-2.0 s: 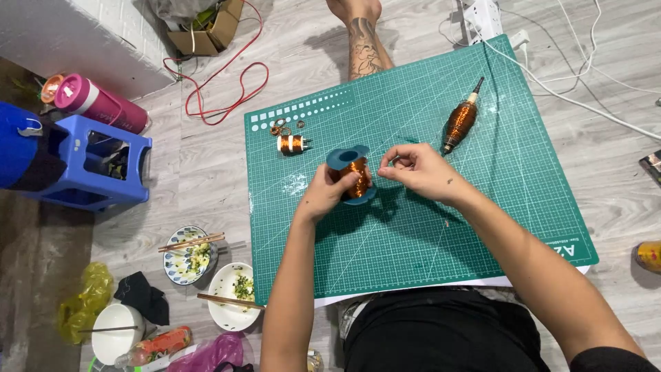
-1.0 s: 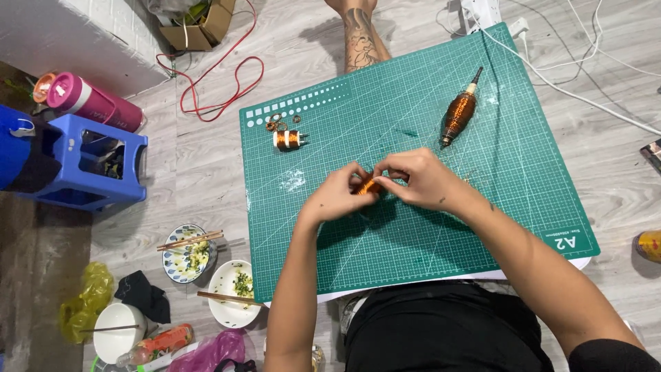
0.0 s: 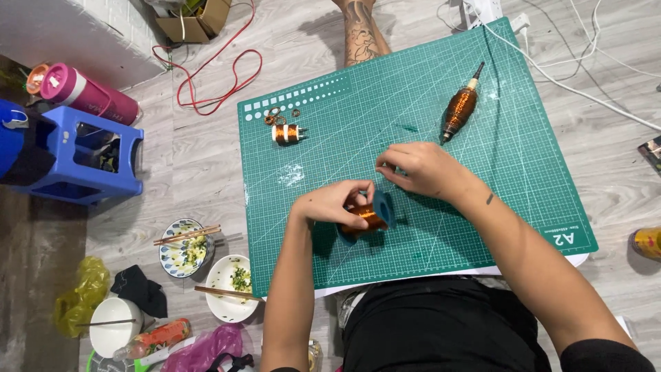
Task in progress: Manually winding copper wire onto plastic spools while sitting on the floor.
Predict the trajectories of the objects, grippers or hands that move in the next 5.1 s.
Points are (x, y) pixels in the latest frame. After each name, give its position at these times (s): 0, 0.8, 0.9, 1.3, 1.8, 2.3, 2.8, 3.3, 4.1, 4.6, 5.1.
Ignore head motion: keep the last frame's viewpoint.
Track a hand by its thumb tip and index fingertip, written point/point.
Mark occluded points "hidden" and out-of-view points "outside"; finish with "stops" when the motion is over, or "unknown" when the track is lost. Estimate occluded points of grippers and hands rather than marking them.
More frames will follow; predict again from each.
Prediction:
blue plastic spool of copper wire: (366, 217) (352, 169) (353, 167) (355, 166) (357, 171) (357, 173) (352, 173) (347, 169) (346, 170) (347, 173) (351, 175)
left hand: (365, 223)/(369, 204) (365, 168)/(357, 158) (366, 166)/(358, 155) (364, 156)/(365, 149) (371, 164)/(372, 155) (374, 169)/(374, 164) (371, 171)/(367, 165) (363, 167)/(358, 158) (357, 161)/(354, 152) (363, 166)/(355, 154) (374, 172)/(363, 159)
right hand: (385, 167)/(383, 165) (377, 165)/(382, 165) (377, 161)/(382, 161) (379, 160)/(381, 159) (380, 162)/(380, 161) (381, 164)/(373, 159) (383, 167)/(371, 164) (388, 163)/(382, 161) (393, 155)/(388, 154) (390, 159)/(386, 156) (384, 163)/(382, 161)

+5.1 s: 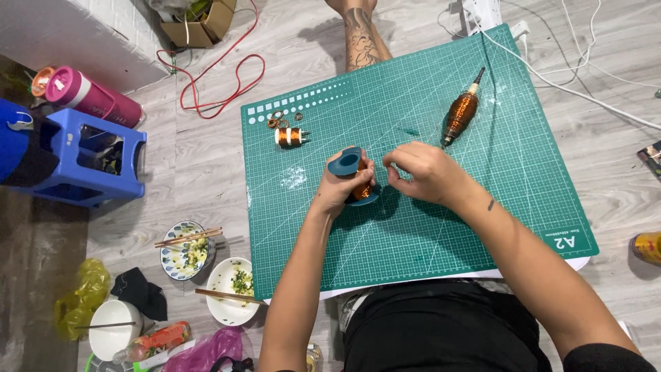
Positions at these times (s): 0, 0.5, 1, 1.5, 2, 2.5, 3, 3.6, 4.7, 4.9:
left hand: (376, 174)/(365, 161) (377, 175)/(367, 162) (375, 170)/(366, 158) (375, 173)/(366, 162) (370, 176)/(360, 164) (366, 169)/(356, 156) (380, 175)/(370, 163) (378, 183)/(370, 170) (367, 183)/(372, 168) (360, 178)/(371, 164)
right hand: (387, 165)/(385, 163) (384, 171)/(386, 167) (380, 177)/(380, 171) (384, 172)/(381, 169) (384, 173)/(383, 170) (388, 168)/(393, 166) (380, 176)/(382, 176) (387, 176)/(381, 173) (386, 166)/(380, 163) (387, 160)/(382, 158)

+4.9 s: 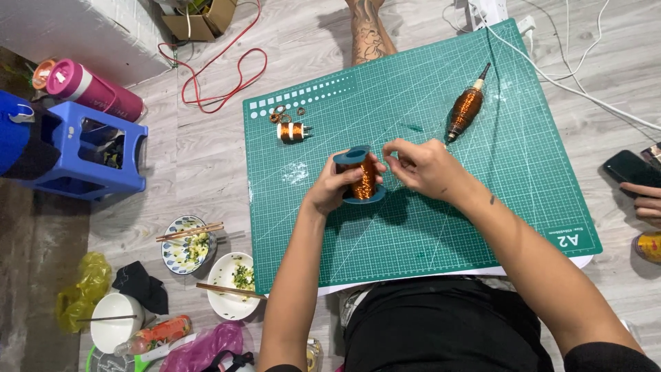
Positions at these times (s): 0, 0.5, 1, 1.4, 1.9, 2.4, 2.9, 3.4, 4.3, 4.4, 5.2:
blue plastic spool of copper wire: (358, 177) (356, 170) (358, 172) (367, 194) (375, 197) (356, 168) (354, 191) (377, 223) (350, 169) (350, 171) (381, 197)
left hand: (364, 175)/(375, 161) (368, 170)/(369, 149) (370, 172)/(369, 156) (377, 201)/(375, 186) (388, 210)/(385, 199) (372, 170)/(358, 158) (361, 197)/(365, 186) (387, 234)/(382, 221) (364, 169)/(356, 153) (363, 172)/(357, 157) (397, 205)/(389, 193)
right hand: (392, 157)/(386, 154) (398, 148)/(391, 146) (398, 151)/(392, 150) (391, 163)/(384, 162) (387, 170)/(383, 165) (387, 173)/(389, 168) (388, 169)/(380, 167) (382, 174)/(378, 172) (386, 168)/(384, 165) stops

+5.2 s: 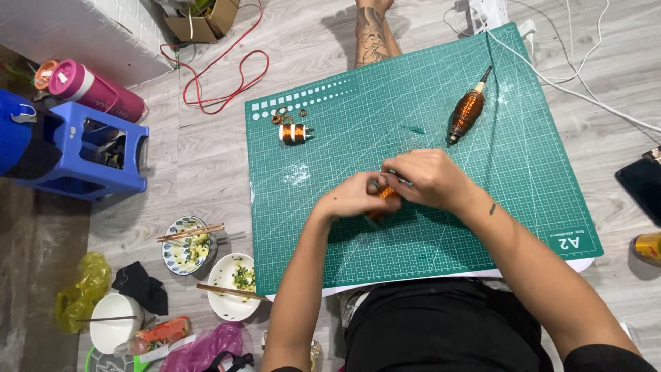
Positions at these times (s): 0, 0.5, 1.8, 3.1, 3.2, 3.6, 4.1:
blue plastic spool of copper wire: (382, 198) (349, 165) (364, 180) (364, 168) (364, 170) (362, 170) (370, 170)
left hand: (398, 206)/(389, 194) (363, 165)/(352, 153) (358, 174)/(374, 145) (356, 162)/(361, 146) (357, 165)/(362, 152) (367, 191)/(361, 156) (369, 187)/(383, 153)
right hand: (385, 171)/(381, 166) (388, 164)/(380, 158) (393, 153)/(389, 148) (398, 145)/(394, 138) (397, 145)/(391, 139) (395, 152)/(392, 149) (398, 150)/(393, 148)

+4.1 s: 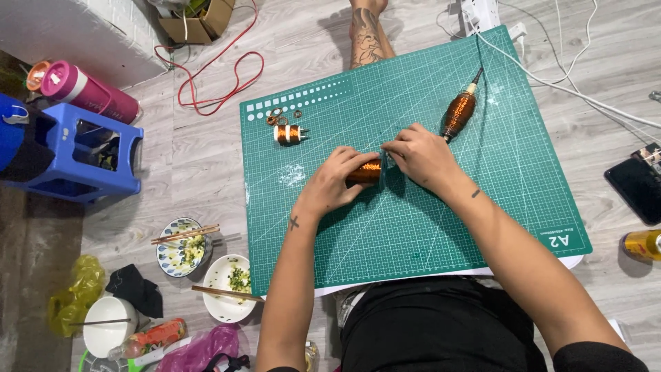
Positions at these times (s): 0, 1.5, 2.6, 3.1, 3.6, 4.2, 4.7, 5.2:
blue plastic spool of copper wire: (365, 170) (314, 143) (346, 151) (343, 150) (333, 149) (336, 148) (345, 153) (326, 145)
left hand: (364, 187)/(376, 153) (310, 143)/(316, 127) (344, 148)/(352, 139) (342, 146)/(351, 138) (326, 145)/(341, 134) (332, 145)/(345, 137) (342, 150)/(353, 143) (320, 140)/(332, 131)
right hand: (392, 150)/(387, 148) (394, 141)/(384, 132) (385, 151)/(382, 145) (372, 157)/(371, 154) (395, 142)/(388, 124) (386, 145)/(381, 134) (382, 148)/(374, 140) (423, 113)/(424, 99)

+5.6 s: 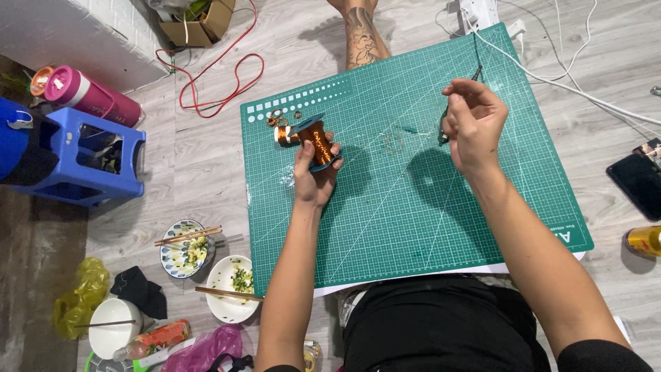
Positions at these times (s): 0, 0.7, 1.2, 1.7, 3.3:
blue plastic spool of copper wire: (315, 144) (302, 143) (292, 139) (284, 143) (298, 145)
left hand: (308, 139)/(319, 126) (291, 137)/(305, 120) (285, 137)/(294, 120) (274, 137)/(286, 123) (294, 144)/(301, 130)
right hand: (453, 93)/(452, 82) (446, 97)/(440, 97) (560, 69)/(498, 83) (544, 68)/(533, 49) outside

